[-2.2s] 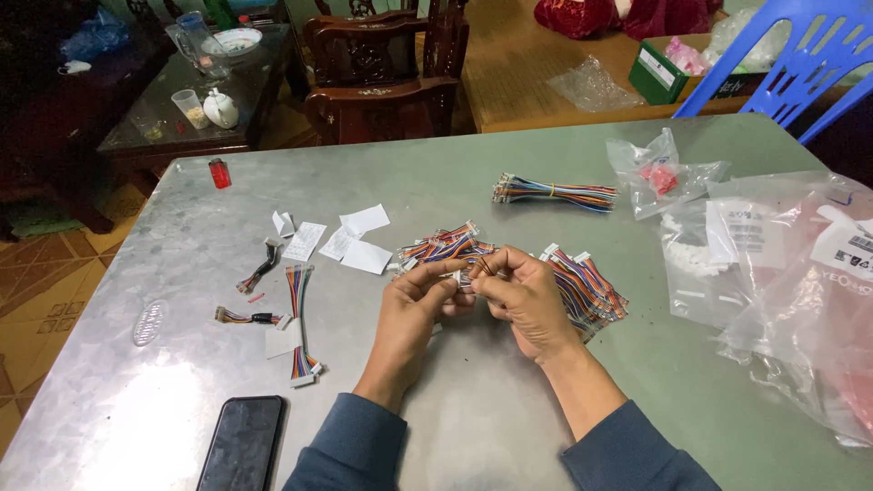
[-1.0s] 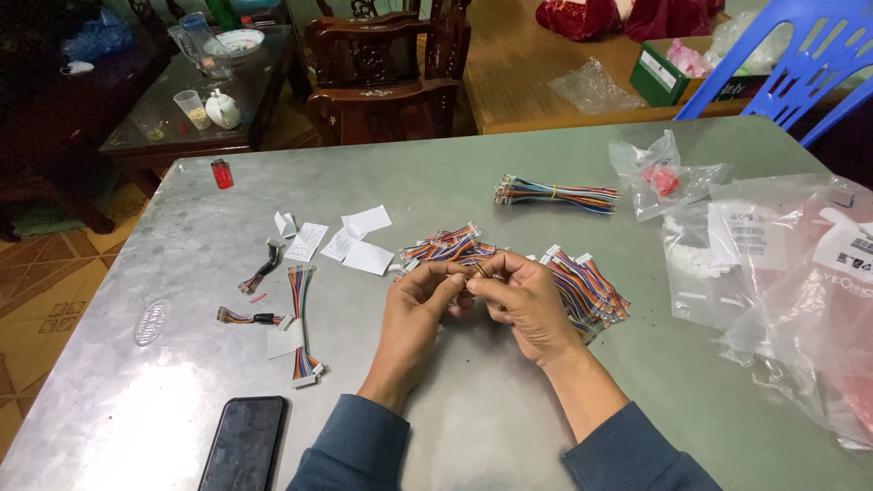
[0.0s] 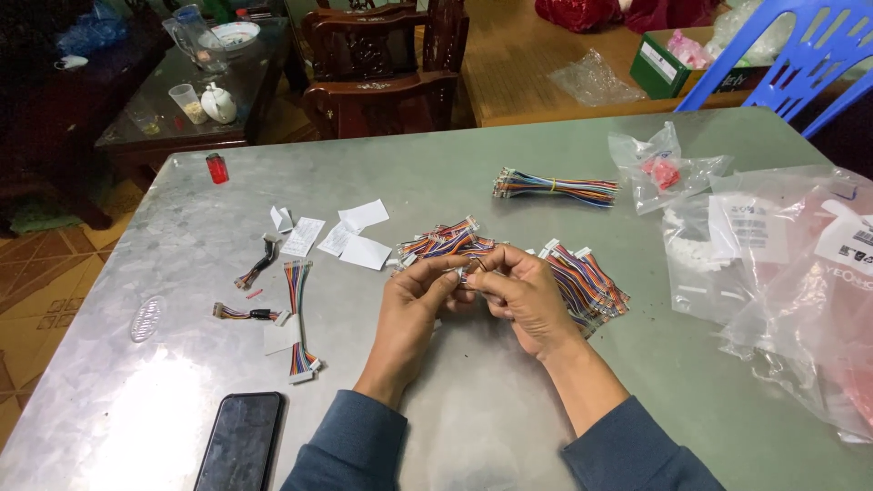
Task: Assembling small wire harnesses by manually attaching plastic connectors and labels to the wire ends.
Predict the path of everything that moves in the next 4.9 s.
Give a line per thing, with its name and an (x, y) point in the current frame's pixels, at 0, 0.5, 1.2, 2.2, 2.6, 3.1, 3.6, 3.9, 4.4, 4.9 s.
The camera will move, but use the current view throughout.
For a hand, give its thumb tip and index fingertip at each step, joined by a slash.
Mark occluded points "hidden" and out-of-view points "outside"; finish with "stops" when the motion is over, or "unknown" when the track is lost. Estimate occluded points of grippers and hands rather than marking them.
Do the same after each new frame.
multicolored wire harness: (476, 267) (475, 271) (476, 271) (474, 274) (475, 275) (473, 273) (539, 267) hidden hidden hidden
left hand: (455, 275)/(465, 258) (459, 271)/(466, 265) (453, 274)/(462, 258) (452, 275)/(464, 262) (453, 276)/(467, 264) (452, 274)/(467, 262) (431, 258)/(443, 305) (430, 261)/(444, 278) (430, 266)/(444, 288) (432, 271)/(446, 286)
right hand: (468, 281)/(477, 278) (460, 288)/(471, 283) (470, 283)/(481, 278) (470, 276)/(477, 274) (471, 283)/(479, 280) (463, 281)/(471, 277) (546, 253)/(550, 253) (502, 258)/(491, 244) (484, 274)/(475, 264) (483, 277)/(480, 266)

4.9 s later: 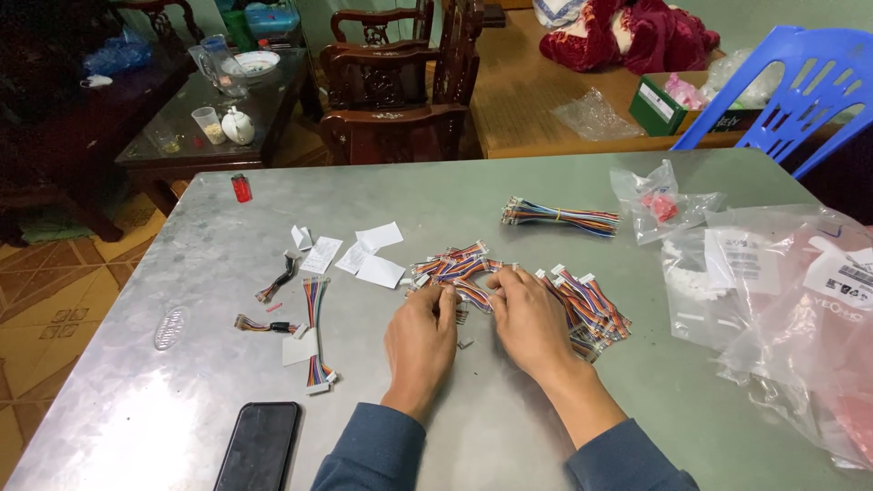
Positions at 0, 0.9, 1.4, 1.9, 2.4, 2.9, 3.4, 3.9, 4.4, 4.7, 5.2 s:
multicolored wire harness: (473, 292) (469, 283) (481, 279) (479, 280) (480, 273) (488, 276) (473, 277) (472, 289) (518, 282) (511, 277) (502, 279)
small white plastic connector: (465, 342) (465, 342) (465, 342) (465, 342) (465, 342) (465, 342) (465, 342) (465, 342) (467, 344) (470, 314) (464, 291)
left hand: (447, 291)/(458, 306) (439, 286)/(419, 252) (427, 280)/(433, 269) (473, 301)/(477, 298) (471, 299)/(462, 282) (480, 306)/(484, 303) (469, 300)/(476, 305) (482, 305)/(487, 309) (475, 348)/(472, 337) (473, 317)/(473, 311) (465, 290)/(467, 283)
right hand: (493, 299)/(490, 288) (480, 286)/(471, 269) (493, 281)/(482, 267) (482, 284)/(480, 277) (471, 286)/(472, 287) (467, 294)/(475, 296) (484, 279)/(488, 291) (477, 282)/(480, 282) (499, 277)/(500, 275) (489, 284)/(492, 282) (484, 289)/(491, 284)

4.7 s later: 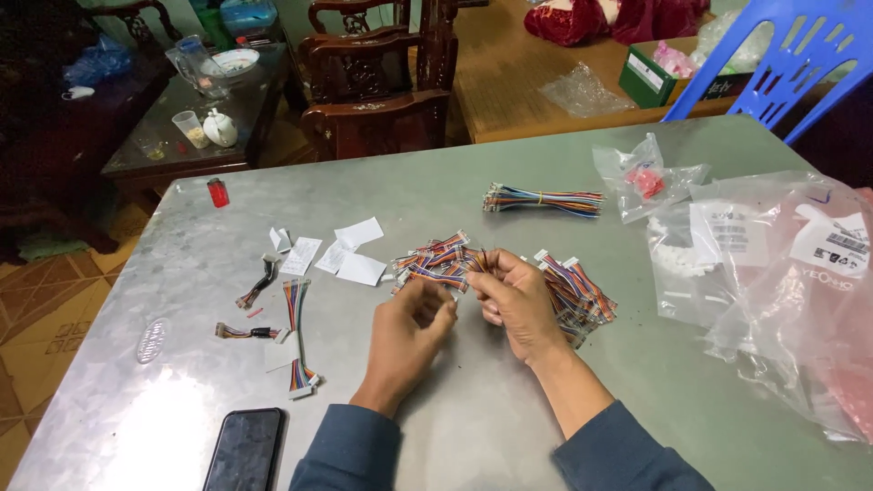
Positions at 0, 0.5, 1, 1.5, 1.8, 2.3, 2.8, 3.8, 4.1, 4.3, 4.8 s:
multicolored wire harness: (484, 266) (477, 269) (463, 271) stops
small white plastic connector: (450, 306) (443, 282) (438, 281) (449, 286) (440, 279) (440, 280) (441, 281) (449, 283) stops
left hand: (451, 309)/(451, 303) (441, 282)/(444, 274) (433, 281)/(438, 268) (448, 288)/(449, 273) (432, 281)/(438, 266) (435, 282)/(440, 266) (435, 281)/(441, 268) (445, 283)/(449, 275) (445, 290)/(447, 267) stops
right hand: (465, 274)/(469, 272) (460, 280)/(467, 274) (452, 290)/(457, 283) (460, 287)/(462, 280) (455, 290)/(457, 282) (452, 295)/(458, 291) (447, 292)/(456, 289) (452, 289)/(459, 283) (460, 289)/(466, 284) stops

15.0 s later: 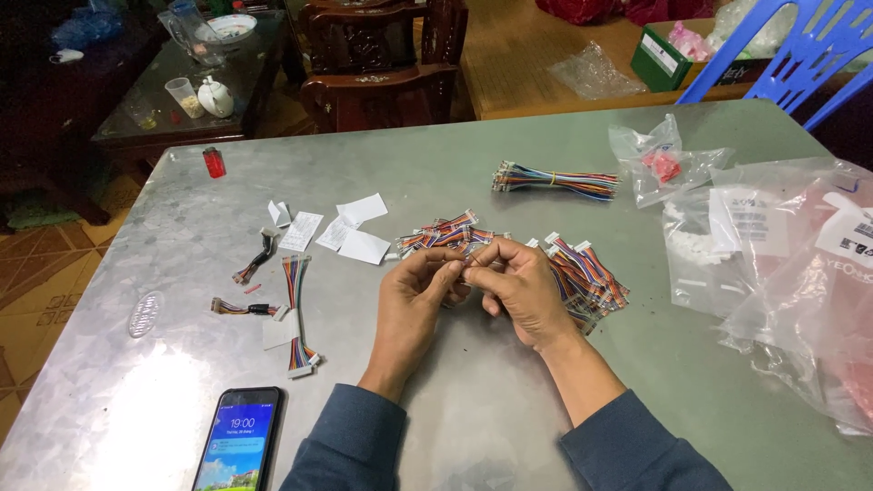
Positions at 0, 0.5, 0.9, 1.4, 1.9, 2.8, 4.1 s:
pile of wire harnesses with white connectors: (585, 278) (585, 278) (585, 278) (585, 278) (585, 278) (585, 278) (511, 286)
left hand: (457, 265)/(462, 255) (454, 269)/(462, 254) (454, 270)/(462, 255) (454, 271)/(463, 256) (455, 272)/(465, 259) (453, 271)/(464, 257) (449, 270)/(432, 246)
right hand: (462, 275)/(473, 273) (471, 271)/(481, 269) (468, 275)/(481, 272) (473, 259)/(482, 257) (473, 277)/(482, 277) (464, 274)/(473, 268) (499, 270)/(517, 241)

